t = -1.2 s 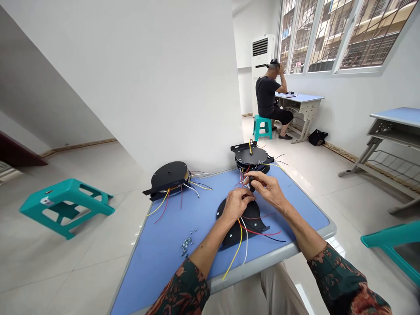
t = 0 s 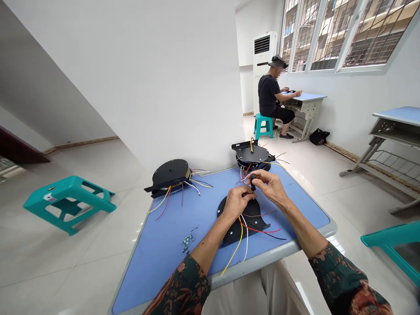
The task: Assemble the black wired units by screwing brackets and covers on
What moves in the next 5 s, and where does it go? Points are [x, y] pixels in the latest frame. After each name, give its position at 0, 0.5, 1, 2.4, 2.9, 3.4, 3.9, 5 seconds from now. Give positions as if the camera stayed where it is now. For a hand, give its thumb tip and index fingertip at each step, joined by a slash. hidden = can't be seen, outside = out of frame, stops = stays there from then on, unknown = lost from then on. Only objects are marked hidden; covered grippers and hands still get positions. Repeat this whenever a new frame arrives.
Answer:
black-handled screwdriver: [253, 186] [252, 186] [253, 184] [252, 179] [259, 180] [278, 191] [268, 217] hidden
black round wired unit: [244, 218] [244, 218] [244, 217] [243, 216] [242, 215] [241, 213] [240, 216] [215, 185]
left hand: [254, 195]/[256, 197] [252, 195]/[255, 198] [255, 195]/[255, 197] [255, 193]/[257, 197] [251, 186]/[255, 191] [229, 204]/[218, 190] [234, 230]/[220, 212] [212, 196]/[203, 182]
right hand: [250, 180]/[248, 180] [251, 180]/[246, 181] [249, 181]/[250, 181] [249, 182]/[251, 180] [261, 173]/[262, 173] [265, 194]/[271, 197] [256, 222]/[266, 231] [231, 192]/[231, 193]

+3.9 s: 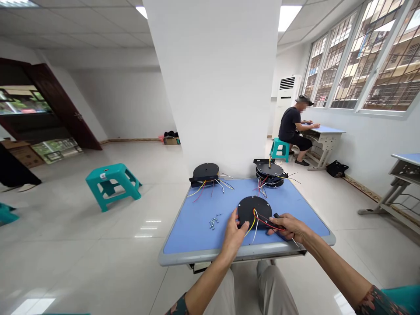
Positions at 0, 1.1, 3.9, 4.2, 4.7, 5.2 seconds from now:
black-handled screwdriver: [277, 217] hidden hidden [254, 191] [267, 208] [273, 194]
black round wired unit: [255, 213] [239, 186] hidden [241, 181] stops
left hand: [249, 222]/[238, 208] [237, 192]/[229, 183] [195, 171]/[193, 175] [186, 174]/[184, 176] [190, 179]/[191, 177] [238, 184]/[242, 186]
right hand: [267, 219]/[274, 228] [249, 194]/[250, 195] unknown

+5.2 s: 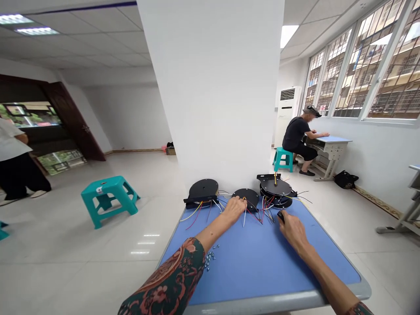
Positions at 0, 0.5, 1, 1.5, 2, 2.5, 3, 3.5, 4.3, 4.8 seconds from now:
black-handled screwdriver: [281, 217] [268, 227] [267, 239] [267, 240] hidden hidden hidden hidden hidden hidden
black round cover with bracket: [203, 190] [203, 190] [203, 190] [203, 190] [205, 189] [204, 181] [243, 214] [250, 253] stops
left hand: [240, 205]/[245, 206] [247, 205]/[249, 205] [186, 185]/[183, 183] [176, 191]/[187, 190] [185, 193]/[194, 195] [185, 188]/[190, 185] [214, 225]/[217, 214] [242, 273]/[229, 249] [242, 279]/[231, 252] [237, 285]/[233, 260]
right hand: [280, 218]/[279, 217] [270, 227]/[268, 226] [262, 229]/[261, 227] [220, 187]/[221, 192] [215, 186]/[218, 187] [211, 180]/[214, 183] [255, 219]/[263, 224] [263, 255]/[272, 263] [263, 255]/[270, 264] [278, 246]/[275, 240]

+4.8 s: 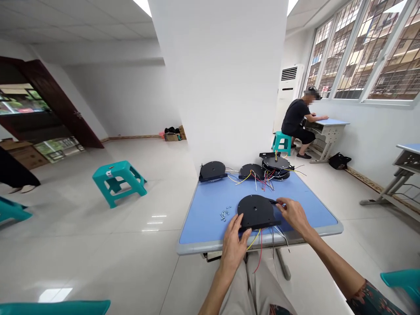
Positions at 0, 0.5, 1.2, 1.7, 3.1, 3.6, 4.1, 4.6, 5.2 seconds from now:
black round cover with bracket: [256, 211] [256, 209] [248, 193] [249, 195] [245, 192] stops
tan disc with colored wires: [259, 229] [259, 227] [255, 214] [257, 214] [261, 215] [263, 216] stops
left hand: [247, 227]/[242, 214] [246, 225]/[248, 227] [240, 201]/[236, 202] [241, 200]/[238, 202] [255, 210]/[260, 209] [256, 208]/[258, 210] [256, 208]/[258, 210] [258, 208]/[259, 207] [257, 206]/[260, 205]
right hand: [277, 204]/[274, 201] [297, 203]/[296, 205] [273, 221]/[261, 214] [268, 227]/[262, 229] [278, 196]/[276, 197] [267, 199]/[265, 198] [261, 201]/[259, 200] [261, 201]/[257, 201] unknown

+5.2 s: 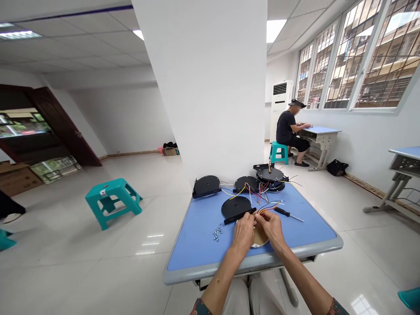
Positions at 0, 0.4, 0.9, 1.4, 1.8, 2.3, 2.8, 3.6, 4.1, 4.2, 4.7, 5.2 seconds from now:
tan disc with colored wires: [259, 235] [260, 234] [259, 234] [257, 234] [257, 235] [258, 234] [262, 235] [255, 235] [252, 238] stops
left hand: [252, 222]/[255, 220] [255, 225]/[255, 225] [253, 224]/[255, 227] [255, 223]/[258, 227] [256, 224]/[259, 228] [256, 226]/[259, 227] [264, 215]/[270, 214] [254, 206]/[258, 208] [253, 209]/[254, 210] [254, 208]/[255, 209] [252, 208]/[248, 209] [252, 208]/[251, 207]

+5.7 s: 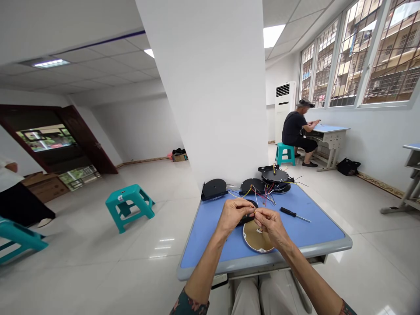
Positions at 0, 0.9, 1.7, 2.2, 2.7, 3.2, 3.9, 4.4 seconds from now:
black round cover with bracket: [248, 212] [248, 212] [248, 212] [248, 212] [245, 211] [232, 193] [237, 211] [234, 218]
left hand: [255, 208]/[256, 210] [257, 209]/[256, 209] [255, 209]/[257, 199] [255, 205]/[256, 194] [237, 225]/[237, 219] [226, 202]/[226, 208] [227, 224]/[224, 228] [230, 230]/[229, 237]

